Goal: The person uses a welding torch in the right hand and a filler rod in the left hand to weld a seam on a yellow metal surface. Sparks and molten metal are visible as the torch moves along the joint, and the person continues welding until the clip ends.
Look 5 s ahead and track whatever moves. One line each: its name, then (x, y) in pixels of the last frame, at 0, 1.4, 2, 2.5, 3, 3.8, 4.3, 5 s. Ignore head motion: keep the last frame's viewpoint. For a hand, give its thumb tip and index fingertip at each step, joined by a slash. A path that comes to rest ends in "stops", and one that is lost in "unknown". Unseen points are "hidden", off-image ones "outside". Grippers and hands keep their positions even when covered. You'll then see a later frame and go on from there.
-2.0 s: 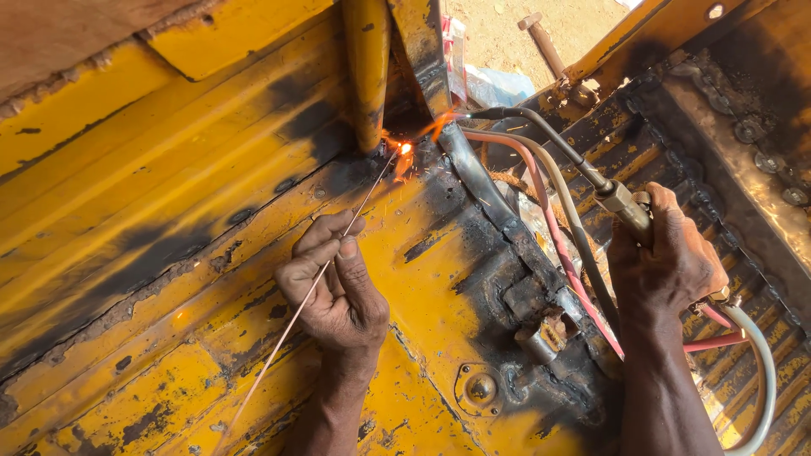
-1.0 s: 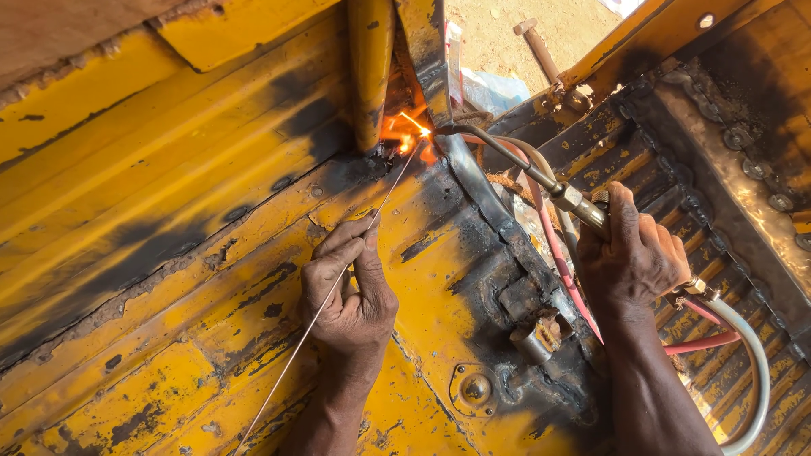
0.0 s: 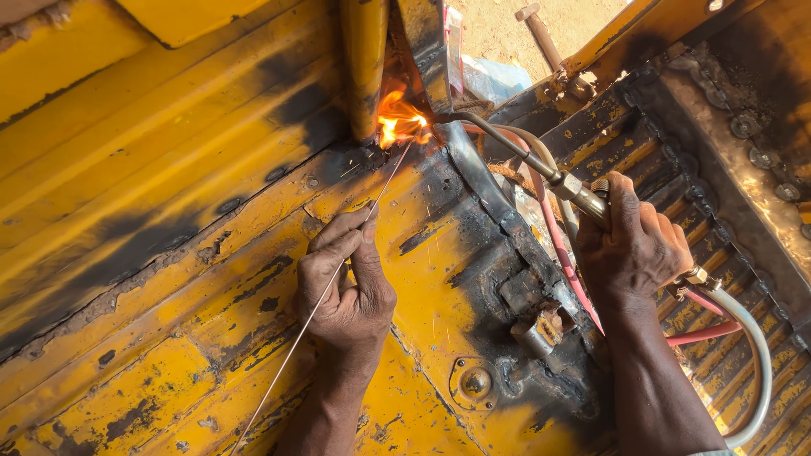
gas welding torch: (570, 187) (567, 189) (567, 190) (567, 188) (567, 190) (567, 190) (572, 188) (641, 227)
thin metal filler rod: (321, 300) (330, 294) (329, 297) (333, 292) (331, 293) (335, 290) (337, 290) (286, 304)
left hand: (367, 226)/(350, 235) (373, 231)/(360, 233) (374, 231)/(360, 234) (374, 232)/(362, 231) (373, 231)/(361, 230) (375, 229)/(362, 229) (375, 230)/(362, 235) (357, 241)/(322, 243)
right hand: (594, 198)/(611, 185) (600, 207)/(605, 189) (601, 203)/(608, 187) (597, 206)/(607, 190) (591, 205)/(606, 190) (578, 212)/(601, 192) (600, 206)/(609, 194) (645, 246)/(703, 197)

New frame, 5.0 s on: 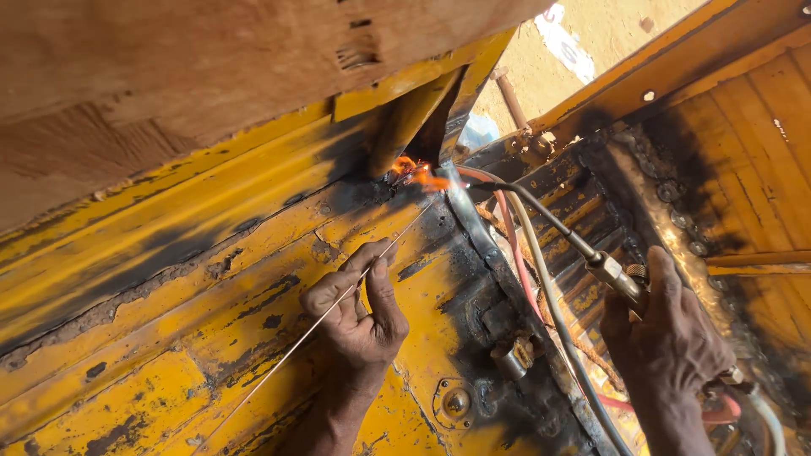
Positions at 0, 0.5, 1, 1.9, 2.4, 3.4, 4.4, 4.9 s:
gas welding torch: (608, 269) (575, 302) (564, 286) (563, 283) (559, 281) (571, 276) (565, 277) (562, 278)
thin metal filler rod: (317, 323) (297, 329) (274, 342) (279, 350) (277, 355) (261, 363) (259, 357) (263, 355)
left hand: (383, 267)/(355, 267) (348, 268)/(327, 264) (363, 264)/(337, 267) (365, 266)/(345, 270) (362, 268)/(340, 272) (359, 265)/(341, 271) (364, 263)/(344, 268) (369, 265)/(348, 268)
right hand: (611, 284)/(655, 248) (596, 355)/(618, 289) (575, 340)/(603, 295) (575, 330)/(608, 292) (581, 318)/(601, 281) (584, 288)/(606, 267) (567, 292)/(603, 266) (566, 290)/(601, 265)

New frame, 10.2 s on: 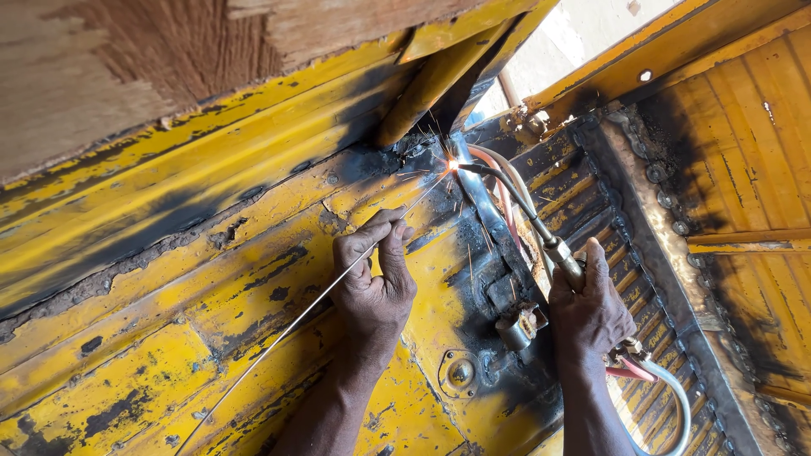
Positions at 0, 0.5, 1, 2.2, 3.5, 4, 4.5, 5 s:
thin metal filler rod: (307, 308) (316, 308) (316, 310) (319, 310) (334, 311) stops

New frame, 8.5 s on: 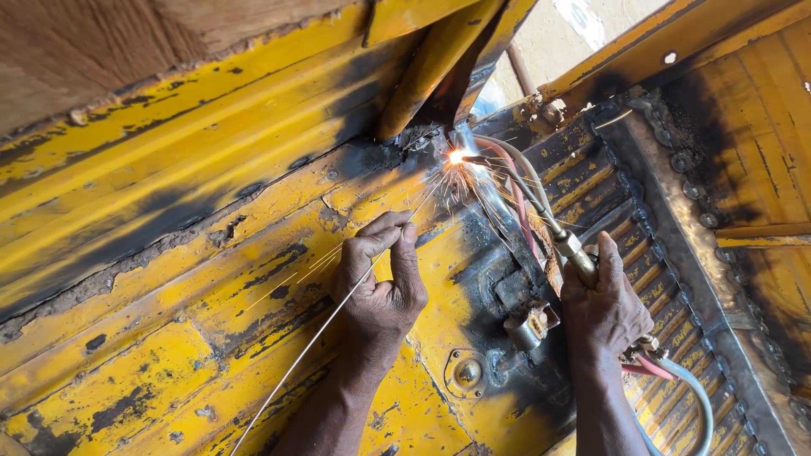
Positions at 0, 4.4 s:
gas welding torch: (570, 246) (651, 220)
thin metal filler rod: (335, 312) (369, 300)

